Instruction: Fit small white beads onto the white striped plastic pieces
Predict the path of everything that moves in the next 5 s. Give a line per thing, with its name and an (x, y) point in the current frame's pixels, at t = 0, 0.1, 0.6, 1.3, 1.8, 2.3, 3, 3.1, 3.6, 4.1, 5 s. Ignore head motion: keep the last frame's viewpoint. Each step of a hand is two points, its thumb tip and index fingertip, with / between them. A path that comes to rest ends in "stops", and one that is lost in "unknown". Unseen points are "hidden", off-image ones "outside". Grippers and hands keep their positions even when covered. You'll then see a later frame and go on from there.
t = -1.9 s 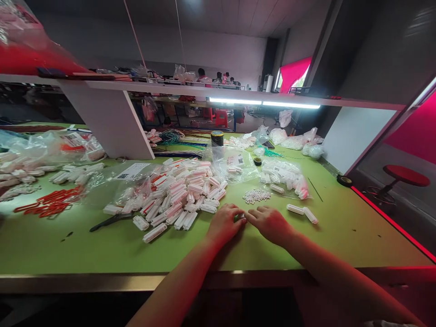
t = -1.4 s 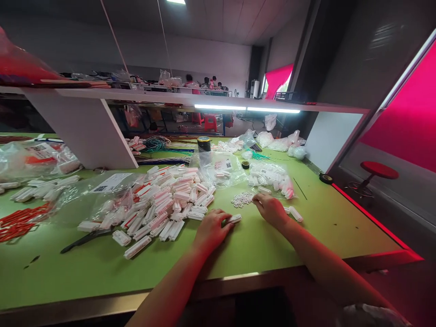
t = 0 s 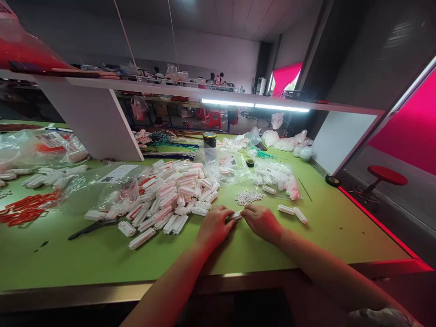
left hand: (234, 220)/(235, 217) (234, 220)/(235, 215) (232, 219)/(240, 212) (231, 219)/(240, 212) (232, 221)/(239, 215) (233, 220)/(237, 206) (236, 220)/(235, 208) (235, 221)/(235, 208) (236, 219)/(236, 208) (231, 221)/(241, 215) (234, 219)/(236, 207)
right hand: (243, 215)/(241, 218) (244, 216)/(241, 218) (250, 203)/(246, 204) (264, 196)/(262, 198) (262, 197)/(260, 199) (256, 201)/(254, 202) (242, 216)/(240, 218) (242, 216)/(241, 218) (242, 218)/(240, 220) (264, 193)/(261, 195) (264, 203)/(262, 205)

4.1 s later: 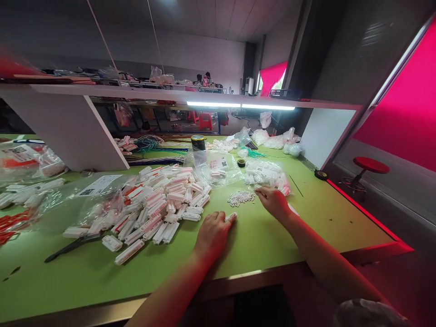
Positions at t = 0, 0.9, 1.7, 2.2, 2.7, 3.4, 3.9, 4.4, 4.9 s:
left hand: (226, 223)/(235, 217) (228, 221)/(230, 208) (230, 221)/(230, 221) (228, 222)/(229, 224) (228, 223)/(228, 224) (229, 222)/(229, 222) (228, 222)/(229, 223) (227, 222)/(228, 224) (227, 222)/(228, 218)
right hand: (256, 193)/(253, 194) (258, 202)/(256, 204) (235, 218)/(237, 220) (235, 220)/(235, 224) (256, 199)/(253, 203) (233, 212)/(233, 217) (233, 213)/(232, 218) (232, 215)/(232, 218) (235, 212)/(231, 213)

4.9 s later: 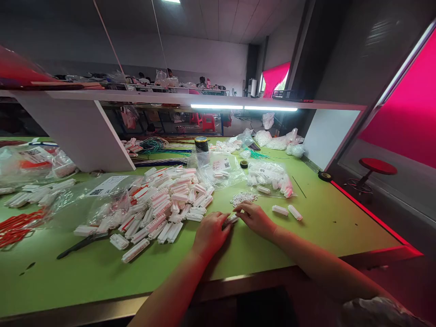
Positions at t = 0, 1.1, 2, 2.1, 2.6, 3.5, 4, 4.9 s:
white striped plastic piece: (231, 219) (229, 219) (223, 220) (225, 220) (223, 216) (205, 198) hidden hidden
white striped plastic piece: (280, 210) (280, 210) (280, 210) (280, 210) (280, 210) (252, 216) (238, 226) (232, 220)
left hand: (229, 222)/(231, 219) (227, 224)/(229, 217) (226, 224)/(225, 212) (226, 225)/(227, 214) (221, 219)/(223, 212) (211, 202)/(210, 190) (239, 235)/(242, 209) (229, 226)/(230, 219)
right hand: (237, 213)/(233, 214) (236, 223)/(231, 224) (233, 226)/(222, 218) (232, 226)/(222, 217) (239, 211)/(234, 205) (249, 214)/(248, 208) (234, 216)/(235, 218) (247, 211)/(245, 213)

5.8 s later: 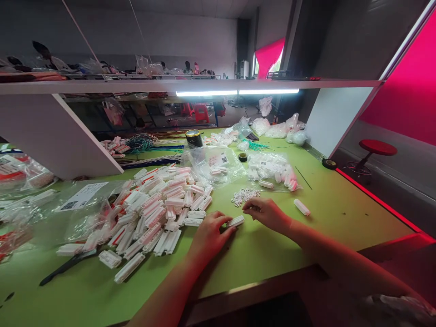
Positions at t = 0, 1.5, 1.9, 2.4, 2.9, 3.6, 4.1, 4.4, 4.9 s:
right hand: (245, 210)/(244, 213) (246, 209)/(243, 212) (249, 211)/(248, 210) (242, 212)/(239, 217) (242, 213)/(241, 218) (243, 212)/(239, 213) (249, 198)/(248, 201) (242, 210)/(238, 214) (240, 216)/(238, 220)

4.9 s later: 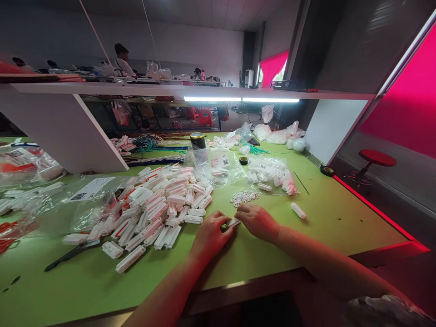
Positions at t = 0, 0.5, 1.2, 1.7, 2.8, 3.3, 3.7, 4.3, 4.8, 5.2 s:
right hand: (238, 217)/(236, 220) (249, 202)/(246, 204) (240, 212)/(240, 216) (237, 215)/(237, 219) (262, 192)/(259, 194) (253, 202)/(250, 205) (256, 204)/(254, 209) (238, 215)/(239, 220) (240, 220)/(237, 225) (252, 199)/(250, 201)

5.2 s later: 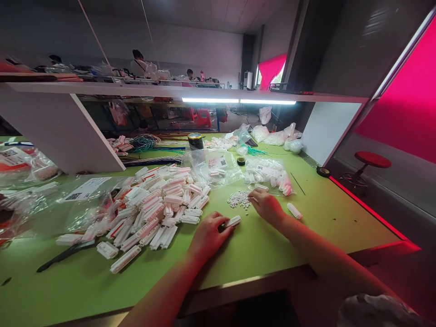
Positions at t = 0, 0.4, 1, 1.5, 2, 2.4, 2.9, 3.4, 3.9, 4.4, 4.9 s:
right hand: (249, 199)/(247, 201) (252, 198)/(250, 201) (237, 212)/(237, 216) (238, 213)/(236, 218) (238, 215)/(238, 218) (240, 223)/(238, 223) (252, 206)/(250, 210) (240, 213)/(241, 214) (236, 213)/(235, 217) (238, 218)/(235, 221) (258, 199)/(256, 202)

